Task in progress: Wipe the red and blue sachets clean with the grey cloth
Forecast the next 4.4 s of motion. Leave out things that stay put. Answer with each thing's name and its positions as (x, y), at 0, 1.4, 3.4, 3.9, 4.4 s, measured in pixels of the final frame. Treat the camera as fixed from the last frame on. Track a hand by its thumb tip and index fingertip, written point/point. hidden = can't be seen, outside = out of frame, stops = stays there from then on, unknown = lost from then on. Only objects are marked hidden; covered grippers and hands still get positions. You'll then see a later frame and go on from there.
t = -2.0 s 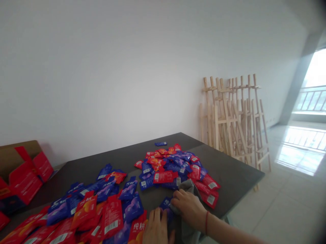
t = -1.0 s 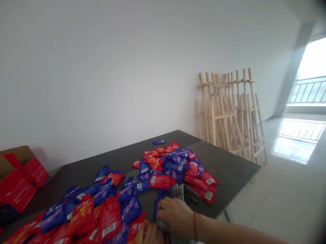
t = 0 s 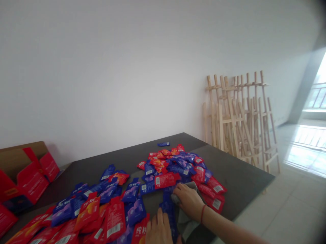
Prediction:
grey cloth: (187, 211) (185, 205) (191, 214) (193, 215) (197, 211)
blue sachet: (169, 209) (106, 217) stops
left hand: (168, 236)/(165, 213) (138, 194)/(140, 193) unknown
right hand: (179, 203)/(174, 197) (179, 207)/(173, 199) (177, 223)/(171, 220) (180, 214)/(173, 209) (190, 220)/(182, 215)

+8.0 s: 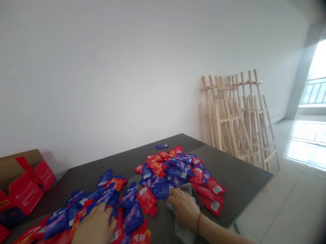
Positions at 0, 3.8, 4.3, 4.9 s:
red sachet: (147, 201) hidden (172, 221) (165, 209)
right hand: (174, 210)/(168, 204) (174, 208)/(170, 204) (182, 232)/(174, 238) (176, 203)/(169, 198)

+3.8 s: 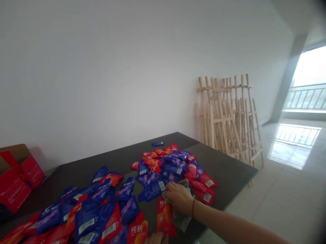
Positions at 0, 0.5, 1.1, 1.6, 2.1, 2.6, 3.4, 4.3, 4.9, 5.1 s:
red sachet: hidden (166, 214) (159, 203) (96, 199) (104, 200) stops
blue sachet: (154, 190) (154, 190) (154, 190) (154, 190) (155, 188) (168, 218) (165, 220) (159, 211) (164, 218) (164, 218)
right hand: (168, 202)/(164, 198) (175, 223)/(168, 229) (170, 197)/(164, 193) (171, 200)/(164, 194) (171, 199)/(163, 193) (172, 204)/(163, 199) (167, 212)/(159, 210) (165, 234)/(163, 232) (162, 203)/(156, 204) (172, 218)/(162, 218)

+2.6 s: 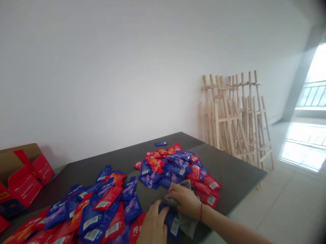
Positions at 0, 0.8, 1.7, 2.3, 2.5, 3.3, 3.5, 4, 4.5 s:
grey cloth: (186, 209) (186, 211) (183, 203) (184, 206) (189, 205) (182, 202) stops
blue sachet: (171, 220) (168, 221) (163, 212) (168, 218) (167, 218) (170, 220) (171, 220) (95, 202) (96, 207)
left hand: (165, 225)/(168, 208) (168, 243)/(158, 195) (166, 243)/(155, 191) (166, 243)/(156, 191) (163, 243)/(156, 193) (168, 241)/(174, 205) (168, 231)/(174, 209) (96, 210)/(113, 201) (145, 181)/(150, 177)
right hand: (176, 205)/(166, 199) (170, 213)/(162, 210) (168, 235)/(166, 232) (165, 203)/(160, 204) (176, 219)/(165, 218) (175, 195)/(165, 189) (176, 197)/(165, 190) (177, 200)/(164, 191) (178, 200)/(165, 190)

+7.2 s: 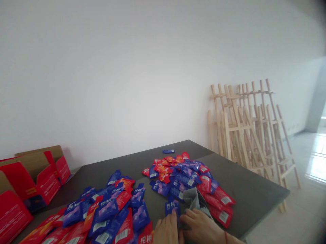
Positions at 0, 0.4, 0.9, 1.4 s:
blue sachet: hidden (164, 204) (117, 192) hidden
right hand: (182, 236)/(182, 233) (188, 205)/(178, 203) (189, 211)/(177, 203) (189, 211)/(177, 203)

